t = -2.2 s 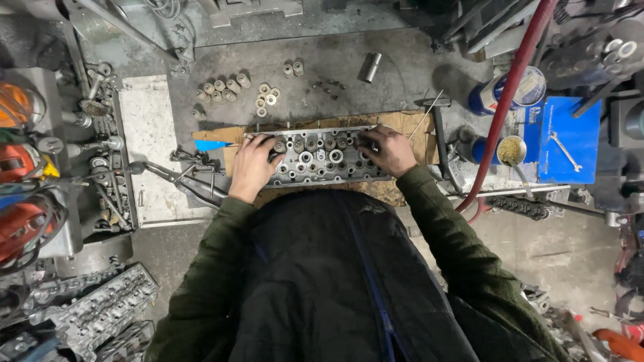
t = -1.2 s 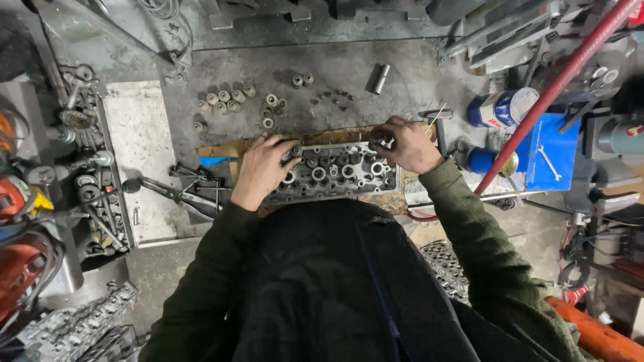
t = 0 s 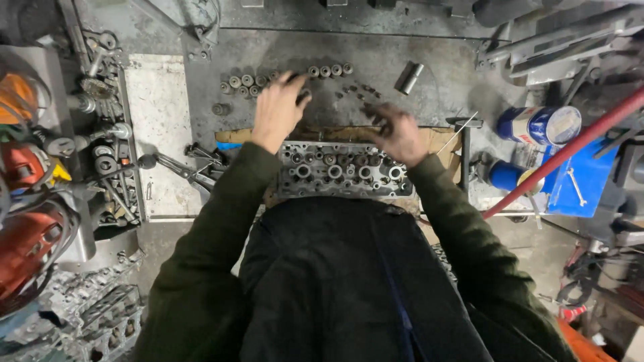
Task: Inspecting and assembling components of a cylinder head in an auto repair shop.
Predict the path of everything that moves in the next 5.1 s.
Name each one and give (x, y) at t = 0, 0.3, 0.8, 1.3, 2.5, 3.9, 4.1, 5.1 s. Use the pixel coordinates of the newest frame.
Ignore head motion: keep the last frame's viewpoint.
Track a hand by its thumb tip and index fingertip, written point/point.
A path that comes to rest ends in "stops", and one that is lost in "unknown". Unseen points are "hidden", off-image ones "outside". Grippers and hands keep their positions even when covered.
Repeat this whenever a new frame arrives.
valve spring with retainer: (319, 158) (319, 158) (326, 151) (321, 77) hidden (298, 56) stops
valve spring with retainer: (373, 160) (373, 160) (370, 152) (364, 61) (359, 55) stops
valve spring with retainer: (330, 159) (330, 159) (330, 159) (330, 159) (330, 40) (320, 39) stops
valve spring with retainer: (359, 160) (359, 160) (359, 160) (359, 160) (346, 144) (365, 142) (368, 147) (359, 181)
left hand: (309, 102)/(304, 79) (328, 170)/(327, 146) (327, 163)/(326, 145) (324, 88)/(321, 67) (331, 45)/(331, 24) (366, 156)/(362, 134) (373, 159)/(364, 138) (354, 198)/(356, 177)
right hand: (361, 131)/(364, 109) (365, 172)/(369, 149) (368, 163)/(370, 146) (359, 65)/(360, 49) (346, 156)/(350, 137) (379, 148)/(382, 134) (379, 151)/(384, 142) (370, 194)/(371, 184)

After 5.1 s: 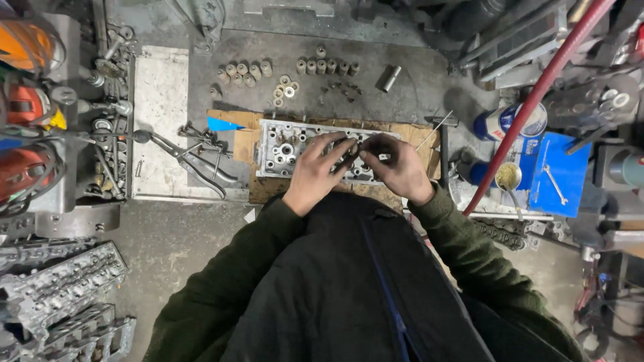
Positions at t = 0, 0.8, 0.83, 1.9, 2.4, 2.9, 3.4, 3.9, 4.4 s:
valve spring with retainer: (353, 150) (330, 125) (328, 125) (288, 55) (299, 53) stops
left hand: (349, 163)/(351, 139) (323, 116)/(323, 95) (322, 113)/(321, 93) (282, 34)/(279, 12) (254, 69)/(249, 59) (295, 169)/(280, 152) (311, 196)/(298, 183) (351, 149)/(342, 134) (350, 146)/(339, 138)
right hand: (363, 156)/(364, 149) (347, 103)/(350, 96) (350, 101)/(354, 95) (406, 121)/(409, 121) (420, 162)/(426, 160) (414, 162)/(417, 153) (411, 148)/(413, 141) (376, 148)/(367, 137) (381, 150)/(370, 141)

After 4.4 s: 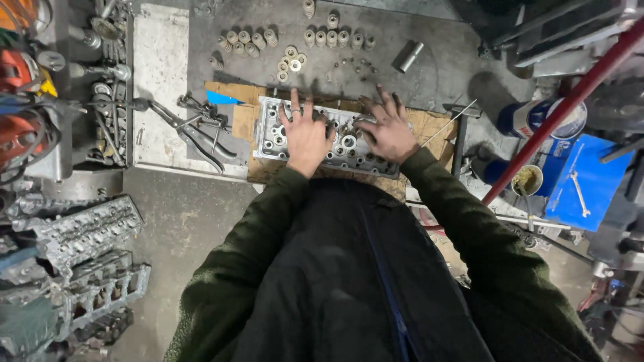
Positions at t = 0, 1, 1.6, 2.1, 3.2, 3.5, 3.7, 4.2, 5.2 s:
left hand: (333, 132)/(323, 121) (331, 139)/(327, 131) (304, 105)/(300, 95) (270, 82)/(267, 70) (269, 55)/(265, 50) (269, 54)/(262, 45) (264, 50)/(262, 40) (270, 55)/(266, 45) (259, 94)/(248, 80)
right hand: (365, 138)/(355, 128) (364, 137)/(361, 130) (323, 77)/(323, 69) (295, 62)/(296, 55) (323, 6)/outside (321, 9)/outside (311, 8)/outside (281, 57)/(279, 50) (290, 4)/outside

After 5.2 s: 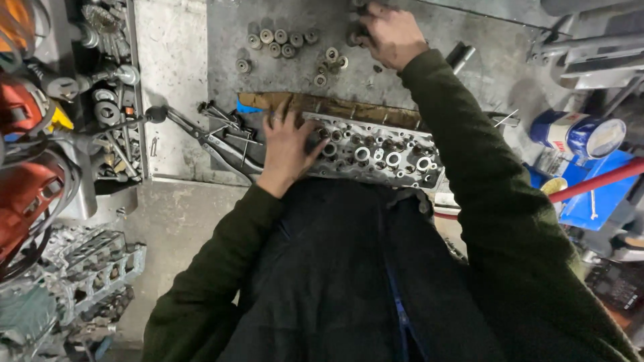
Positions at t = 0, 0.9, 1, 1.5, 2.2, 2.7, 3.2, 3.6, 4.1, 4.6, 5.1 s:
left hand: (326, 141)/(315, 124) (339, 155)/(338, 151) (338, 152)/(337, 149) (336, 158)/(331, 151) (316, 162)/(316, 152) (310, 140)/(308, 129) (326, 59)/(317, 42) (275, 97)/(270, 87) (306, 126)/(308, 120) (294, 115)/(299, 112) (281, 125)/(282, 112)
right hand: (365, 36)/(363, 18) (354, 25)/(362, 8) (351, 24)/(366, 9) (373, 80)/(376, 71) (325, 167)/(328, 159) (320, 143)/(324, 134) (365, 46)/(372, 33) (367, 32)/(372, 9) (371, 28)/(378, 16) (426, 130)/(428, 128) (336, 141)/(334, 126)

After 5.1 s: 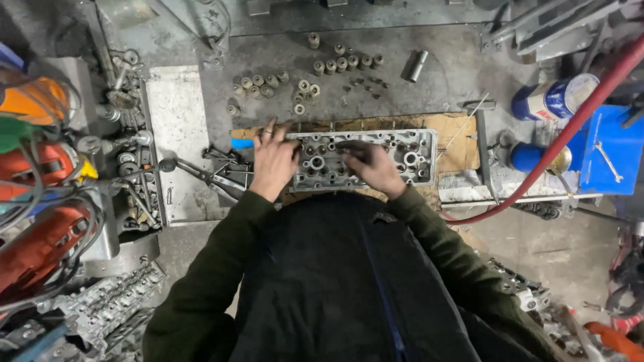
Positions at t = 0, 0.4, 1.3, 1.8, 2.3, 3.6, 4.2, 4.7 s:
left hand: (297, 156)/(296, 146) (294, 165)/(299, 145) (305, 157)/(299, 142) (302, 154)/(300, 144) (301, 140)/(298, 136) (329, 116)/(326, 112) (330, 115)/(328, 113) (330, 118)/(326, 118)
right hand: (346, 157)/(342, 147) (314, 171)/(313, 144) (309, 165)/(304, 151) (308, 157)/(303, 149) (316, 151)/(314, 135) (342, 64)/(337, 47) (351, 64)/(341, 52) (336, 63)/(339, 47)

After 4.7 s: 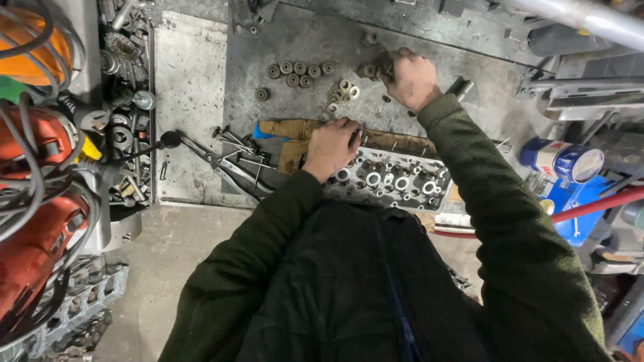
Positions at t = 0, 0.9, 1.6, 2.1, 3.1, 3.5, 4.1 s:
left hand: (360, 133)/(354, 130) (344, 176)/(341, 167) (373, 179)/(384, 169) (374, 181)/(382, 172) (374, 176)/(373, 166) (372, 170)/(372, 162) (377, 172)/(374, 171)
right hand: (383, 75)/(390, 58) (409, 125)/(412, 112) (403, 192)/(402, 172) (404, 189)/(400, 175) (402, 177)/(406, 162) (411, 158)/(410, 151) (410, 128)/(411, 121)

